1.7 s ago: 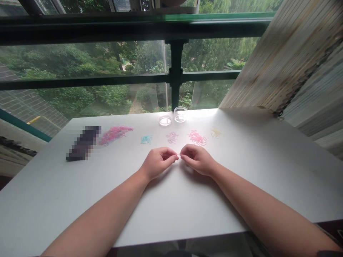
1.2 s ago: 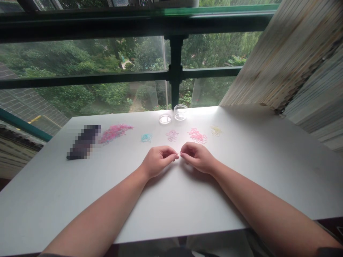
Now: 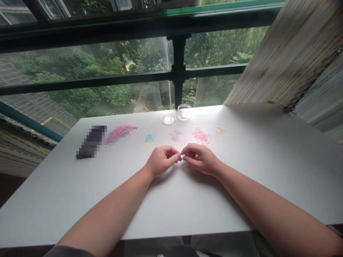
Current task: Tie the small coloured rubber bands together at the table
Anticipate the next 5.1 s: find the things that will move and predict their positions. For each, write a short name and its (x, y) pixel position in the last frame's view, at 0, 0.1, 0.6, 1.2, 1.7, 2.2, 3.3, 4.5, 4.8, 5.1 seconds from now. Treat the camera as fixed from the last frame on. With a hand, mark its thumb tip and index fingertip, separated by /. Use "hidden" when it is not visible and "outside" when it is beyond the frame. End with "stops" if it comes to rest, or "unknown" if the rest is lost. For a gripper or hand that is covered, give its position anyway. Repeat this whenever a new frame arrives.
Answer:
small pink rubber band: (182, 156) (181, 156) (182, 156) (182, 156) (182, 155) (182, 155) (183, 155) (196, 141) (206, 135) (206, 135)
right hand: (185, 158)/(182, 158) (185, 158)/(184, 159) (184, 158)/(184, 158) (184, 159)/(184, 159) (185, 158)/(186, 158) (185, 158)/(186, 158) (187, 156)/(186, 157) (200, 143)/(198, 145) (210, 135)/(208, 137) (209, 136)/(207, 138)

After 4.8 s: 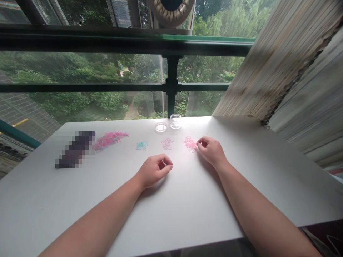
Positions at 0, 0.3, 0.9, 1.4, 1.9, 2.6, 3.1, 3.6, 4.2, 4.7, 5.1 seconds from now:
left hand: (171, 167)/(171, 169) (171, 168)/(171, 169) (171, 168)/(171, 169) (171, 168)/(171, 169) (171, 168)/(171, 169) (171, 169)/(171, 170) (170, 168)/(170, 169) (164, 164)/(163, 166) (142, 156)/(141, 155) (127, 146)/(121, 140) (119, 143)/(120, 139)
right hand: (200, 145)/(198, 147) (199, 145)/(197, 147) (201, 145)/(196, 145) (204, 147)/(197, 145) (200, 147)/(197, 146) (202, 142)/(197, 142) (193, 152)/(189, 154) (186, 170)/(185, 174) (181, 168)/(182, 174) (180, 167)/(180, 172) (179, 167)/(180, 171)

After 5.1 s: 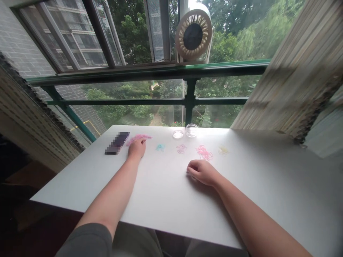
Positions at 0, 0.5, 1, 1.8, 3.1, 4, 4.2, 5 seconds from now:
small purple rubber band: hidden (145, 142) (147, 143) (185, 156) (187, 163) stops
left hand: (145, 143)/(146, 140) (145, 142)/(146, 142) (146, 143)/(147, 144) (183, 155)/(184, 156) (187, 165)/(187, 164) stops

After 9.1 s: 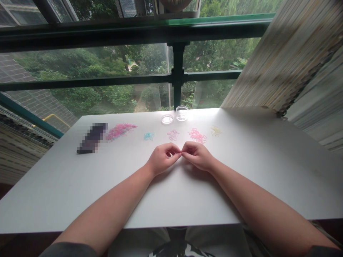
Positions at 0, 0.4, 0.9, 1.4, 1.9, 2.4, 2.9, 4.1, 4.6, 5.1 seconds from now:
small purple rubber band: (182, 153) (181, 153) (181, 154) (181, 153) (181, 153) (181, 154) (179, 153) (179, 149) (173, 142) (170, 130)
left hand: (180, 155)/(180, 155) (181, 155)/(180, 155) (181, 156)/(180, 157) (181, 156)/(180, 155) (181, 156)/(180, 156) (180, 156)/(179, 157) (179, 155)/(177, 157) (178, 151)/(178, 151) (172, 143)/(173, 143) (170, 132)/(170, 133)

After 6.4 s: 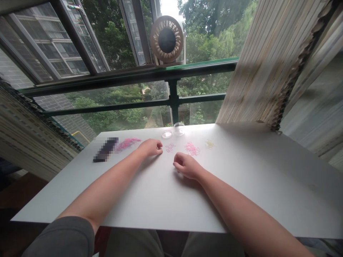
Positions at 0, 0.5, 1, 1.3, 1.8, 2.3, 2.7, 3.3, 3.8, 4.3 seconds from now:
small purple rubber band: (162, 151) (165, 147) (168, 145) hidden hidden hidden hidden hidden hidden hidden
small pinkish rubber band: hidden hidden hidden hidden hidden hidden hidden hidden (123, 148) (175, 157)
left hand: (161, 151)/(162, 148) (164, 148)/(165, 146) (166, 146)/(168, 145) (166, 148)/(168, 147) (146, 145)/(147, 144) (122, 155)/(123, 150) (122, 154)/(124, 151) (122, 153)/(119, 150) (123, 149)/(123, 148) (175, 155)/(174, 155)

